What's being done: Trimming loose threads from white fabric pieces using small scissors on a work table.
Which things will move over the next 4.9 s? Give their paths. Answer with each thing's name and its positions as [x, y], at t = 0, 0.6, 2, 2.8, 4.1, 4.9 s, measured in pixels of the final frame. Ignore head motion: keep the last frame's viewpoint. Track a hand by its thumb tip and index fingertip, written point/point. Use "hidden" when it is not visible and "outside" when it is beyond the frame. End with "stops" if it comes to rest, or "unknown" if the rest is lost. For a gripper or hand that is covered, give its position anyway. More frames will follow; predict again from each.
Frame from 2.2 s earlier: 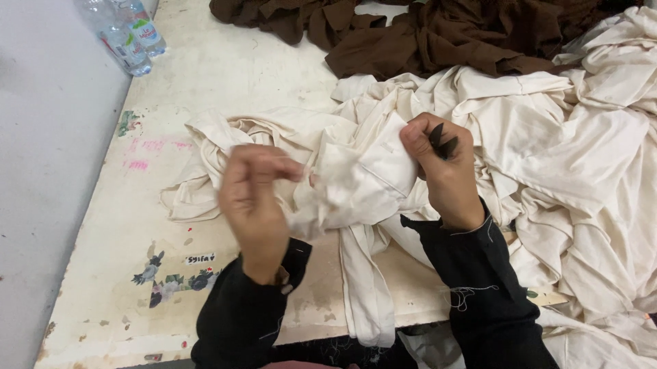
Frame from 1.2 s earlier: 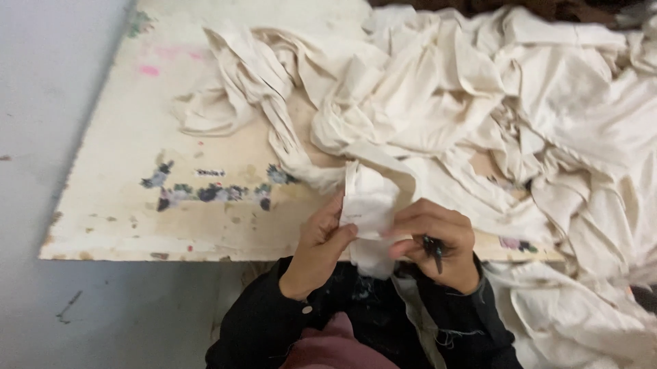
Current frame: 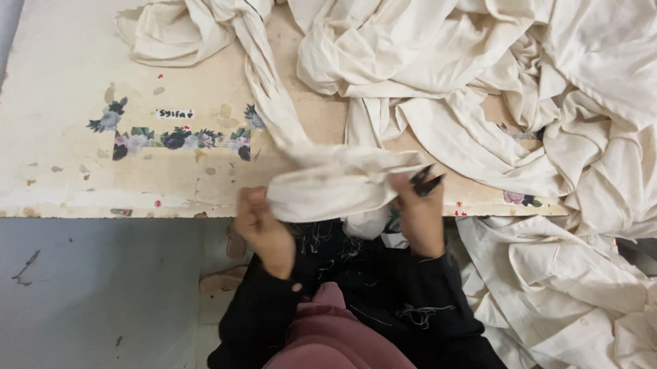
small black thread snips: [423, 184] [431, 189] [428, 229] [461, 215] [409, 217] [490, 297]
white long-sleeved shirt: [318, 174] [362, 171] [353, 182] [352, 185] [355, 185] [347, 181]
left hand: [253, 189]/[278, 198] [326, 227]/[313, 200] [378, 213]/[391, 213] [390, 225]/[385, 220] [387, 224]/[381, 219] [364, 226]/[365, 225]
right hand: [391, 175]/[392, 186] [395, 187]/[412, 154] [375, 216]/[382, 206] [421, 207]/[408, 219] [394, 223]/[413, 215] [478, 306]/[438, 299]

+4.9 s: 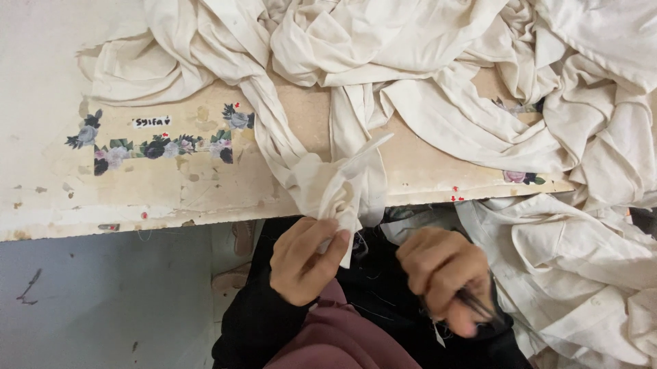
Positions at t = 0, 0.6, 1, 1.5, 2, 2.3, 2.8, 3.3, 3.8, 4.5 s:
small black thread snips: [472, 302] [385, 235] [379, 237] [437, 255] [377, 240] [373, 242] [398, 247] [470, 271] [436, 224] [458, 198]
white long-sleeved shirt: [320, 184] [321, 186] [322, 185] [330, 185] [331, 185] [329, 186] [334, 189] [332, 193] [339, 204] [354, 181]
left hand: [343, 230]/[341, 230] [351, 241]/[345, 252] [350, 246]/[345, 255] [338, 238]/[339, 253] [336, 234]/[334, 249] [339, 233]/[336, 249] [340, 228]/[344, 239] [336, 219]/[336, 213] [319, 201]/[308, 180] [341, 197]/[314, 176]
right hand: [457, 315]/[421, 305] [376, 242]/[389, 224] [378, 241]/[382, 235] [410, 259]/[401, 263] [368, 247]/[376, 228] [363, 248]/[370, 230] [362, 244]/[385, 218] [417, 279]/[428, 272] [389, 219]/[384, 224] [429, 175]/[419, 188]

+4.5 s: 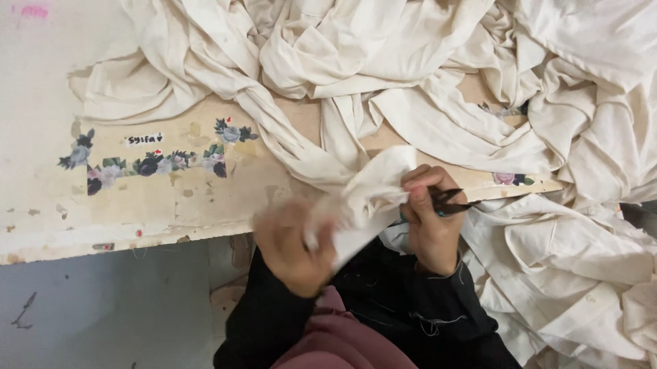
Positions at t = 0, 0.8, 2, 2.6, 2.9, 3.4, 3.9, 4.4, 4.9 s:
small black thread snips: [447, 202] [403, 179] [427, 207] [411, 217] [390, 244] [363, 236] [345, 236] [344, 233] [372, 228]
white long-sleeved shirt: [344, 190] [316, 169] [310, 162] [310, 169] [307, 174] [308, 178] [308, 176] [307, 179] [313, 182]
left hand: [331, 206]/[304, 186] [282, 160]/[245, 123] [345, 195]/[337, 177] [341, 209]/[337, 207] [319, 220]/[314, 221] [306, 213]/[314, 214] [313, 235]/[325, 235] [321, 240]/[333, 242] [317, 272]/[322, 275]
right hand: [417, 181]/[408, 194] [380, 164]/[370, 174] [390, 199]/[387, 208] [388, 213]/[374, 214] [379, 238]/[352, 249] [349, 234]/[328, 228] [354, 237]/[339, 234] [346, 226]/[339, 234] [341, 229]/[343, 201]

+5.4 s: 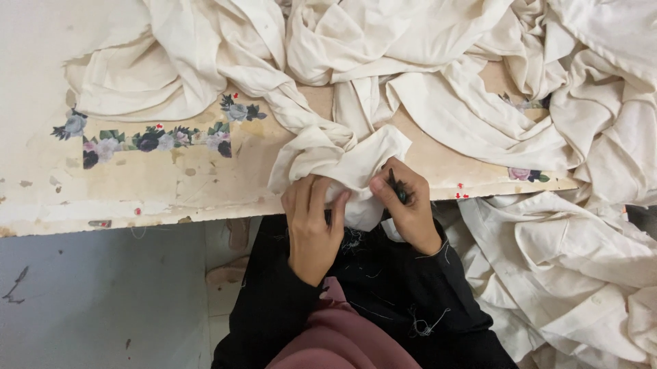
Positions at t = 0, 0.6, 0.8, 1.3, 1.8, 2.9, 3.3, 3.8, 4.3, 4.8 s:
small black thread snips: [397, 188] [415, 169] [416, 168] [415, 167] [406, 175] [351, 212] [445, 191] [439, 170] [484, 190] [497, 205]
white long-sleeved shirt: [323, 162] [331, 163] [332, 160] [331, 156] [327, 163] [321, 157] [326, 162] [320, 173] [347, 193] [350, 198]
left hand: [348, 190]/[334, 180] [338, 225]/[341, 228] [364, 190]/[350, 184] [369, 185]/[351, 176] [341, 200]/[337, 207] [351, 240]/[349, 249] [236, 213]/[201, 208] [298, 194]/[302, 194] [301, 261]/[325, 211] [323, 284]/[337, 251]
right hand: [373, 177]/[370, 192] [390, 159]/[389, 177] [390, 160]/[390, 175] [389, 161]/[385, 176] [376, 168]/[375, 179] [361, 206]/[350, 214] [415, 189]/[419, 173] [407, 172]/[417, 160] [459, 190]/[462, 152] [470, 191]/[486, 166]

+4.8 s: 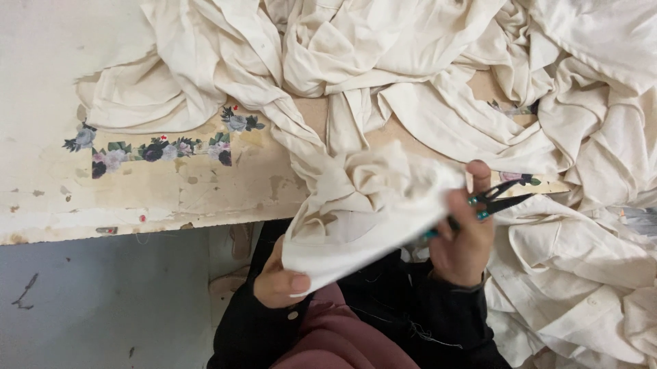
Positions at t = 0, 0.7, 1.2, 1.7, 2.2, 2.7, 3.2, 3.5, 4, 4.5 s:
small black thread snips: [485, 205] [480, 231] [402, 207] [573, 176] [408, 179] [409, 209] [407, 217] [417, 211] [410, 219] [416, 254]
white long-sleeved shirt: [344, 200] [328, 183] [325, 190] [367, 175] [314, 159] [311, 154] [319, 159] [322, 152] [330, 163] [337, 160]
left hand: [319, 280]/[332, 249] [353, 263]/[353, 264] [328, 276]/[330, 269] [299, 210]/[311, 155] [286, 160]/[305, 148] [300, 197]/[292, 206] [362, 214]/[363, 192] [368, 193]/[362, 169] [355, 182]/[357, 196] [356, 185]/[348, 197]
right hand: [459, 192]/[474, 169] [441, 231]/[444, 237] [387, 200]/[382, 215] [472, 199]/[484, 107] [395, 155]/[383, 141] [405, 184]/[386, 179] [393, 188]/[373, 198] [396, 186]/[379, 196] [374, 192]/[376, 190] [394, 238]/[374, 222]

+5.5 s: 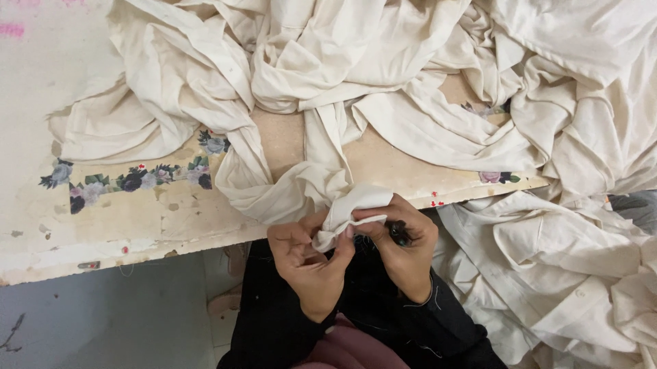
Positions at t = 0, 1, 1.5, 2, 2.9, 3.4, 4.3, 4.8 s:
small black thread snips: [398, 233] [386, 238] [447, 244] [470, 222] [382, 215] [576, 171] [369, 20] [289, 67]
white long-sleeved shirt: [306, 190] [296, 198] [304, 212] [329, 239] [197, 181] [177, 134] [124, 2] [119, 13]
white shirt: [344, 56] [344, 56] [344, 56] [344, 56] [344, 56] [377, 73] outside [360, 13]
left hand: [351, 232]/[309, 241] [345, 236]/[314, 249] [284, 247]/[298, 240] [321, 243]/[327, 237] [68, 293]/[87, 281] outside [148, 42]/outside [122, 47]/outside
right hand: [359, 219]/[358, 217] [357, 217]/[354, 225] [430, 238]/[425, 237] [465, 208]/[445, 222] [359, 204]/[352, 190] [549, 135]/[572, 134] [354, 27]/outside [296, 76]/[286, 53]

